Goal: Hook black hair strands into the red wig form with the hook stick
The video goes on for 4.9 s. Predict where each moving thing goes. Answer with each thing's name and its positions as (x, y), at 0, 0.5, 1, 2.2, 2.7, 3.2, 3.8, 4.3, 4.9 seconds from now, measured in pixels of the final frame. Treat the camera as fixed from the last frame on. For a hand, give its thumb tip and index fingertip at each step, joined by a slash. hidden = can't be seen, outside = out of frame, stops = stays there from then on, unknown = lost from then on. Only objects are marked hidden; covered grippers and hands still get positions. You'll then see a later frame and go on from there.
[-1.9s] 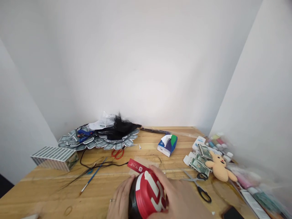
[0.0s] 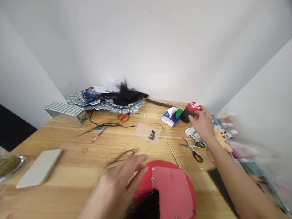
wooden hook stick: (174, 155) (174, 154) (170, 154) (188, 155) (159, 194) (176, 175) (157, 173) (159, 199) (167, 203)
thin bunch of black hair strands: (122, 156) (122, 156) (122, 156) (138, 152) (142, 160) (148, 155) (142, 162) (143, 167) (149, 171)
left hand: (141, 166)/(147, 159) (164, 210)/(163, 185) unknown
right hand: (189, 117)/(194, 113) (170, 152)/(173, 150) (168, 152)/(171, 154) (183, 143)/(181, 147) (142, 163)/(143, 162) (159, 151)/(161, 157) (148, 159)/(150, 163) (143, 172)/(144, 175) (155, 167)/(153, 165)

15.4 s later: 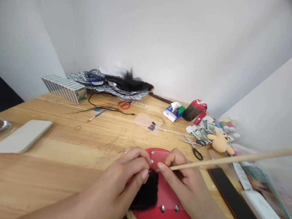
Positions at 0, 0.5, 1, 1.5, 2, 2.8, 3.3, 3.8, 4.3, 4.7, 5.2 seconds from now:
wooden hook stick: (228, 160) (223, 156) (219, 154) (214, 149) (208, 145) (214, 158) (213, 160) (219, 158) stops
thin bunch of black hair strands: (150, 172) (153, 169) (153, 168) hidden hidden hidden hidden (147, 165) (148, 166) (149, 165) (148, 163)
left hand: (146, 170)/(146, 187) (154, 169)/(152, 184) (153, 168)/(151, 181) (148, 168)/(145, 180) (138, 178)/(137, 191) (144, 175)/(150, 185) (147, 171)/(151, 181) (146, 157)/(143, 171) (147, 158)/(149, 169) (148, 157)/(149, 170) (147, 155)/(148, 169)
right hand: (161, 162)/(166, 175) (161, 162)/(168, 176) (161, 160)/(168, 175) (161, 158)/(166, 173) (161, 155)/(166, 168) (162, 158)/(165, 172) (163, 158)/(164, 172) (161, 157)/(169, 171) (160, 157)/(168, 171) (160, 157)/(166, 172) (160, 158)/(164, 171)

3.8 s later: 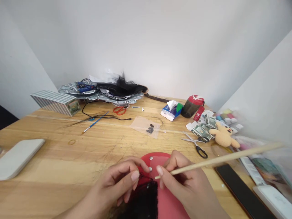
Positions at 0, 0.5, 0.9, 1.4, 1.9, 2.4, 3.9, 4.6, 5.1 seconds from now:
wooden hook stick: (221, 159) (221, 159) (219, 156) (220, 158) (214, 153) (214, 154) (227, 162) (230, 165) (265, 186)
thin bunch of black hair strands: (144, 176) (145, 178) (145, 177) (145, 175) (144, 176) (146, 180) (139, 170) (112, 164) (95, 126)
left hand: (142, 169)/(141, 184) (142, 169)/(147, 181) (143, 169)/(147, 182) (142, 166)/(146, 181) (142, 168)/(146, 182) (144, 173)/(149, 186) (137, 163)/(137, 173) (106, 163)/(97, 169) (98, 125)/(91, 131)
right hand: (159, 166)/(168, 180) (157, 165)/(168, 181) (157, 166)/(166, 182) (157, 167)/(164, 182) (156, 165)/(167, 180) (159, 164)/(173, 183) (162, 159)/(170, 182) (161, 159)/(168, 180) (176, 157)/(181, 176)

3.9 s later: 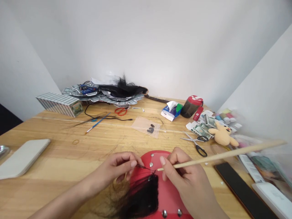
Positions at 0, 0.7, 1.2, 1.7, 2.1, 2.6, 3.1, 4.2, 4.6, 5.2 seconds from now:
wooden hook stick: (221, 156) (224, 159) (252, 174) (238, 182) (178, 182) (182, 183) (187, 185) (200, 175) (248, 173) (246, 164)
thin bunch of black hair strands: (141, 167) (115, 162) (98, 126) (124, 141) (126, 143) (127, 143) (129, 142) (173, 147) (168, 142) (126, 104)
left hand: (139, 160)/(139, 170) (109, 161)/(101, 167) (101, 126)/(94, 131) (123, 140)/(120, 149) (125, 141)/(123, 152) (125, 142)/(125, 152) (128, 142)/(128, 154) (172, 152)/(169, 161) (164, 135)/(156, 145) (110, 101)/(108, 103)
right hand: (162, 156)/(170, 177) (161, 155)/(168, 175) (175, 152)/(180, 169) (204, 154)/(191, 150) (165, 166)/(159, 174) unknown

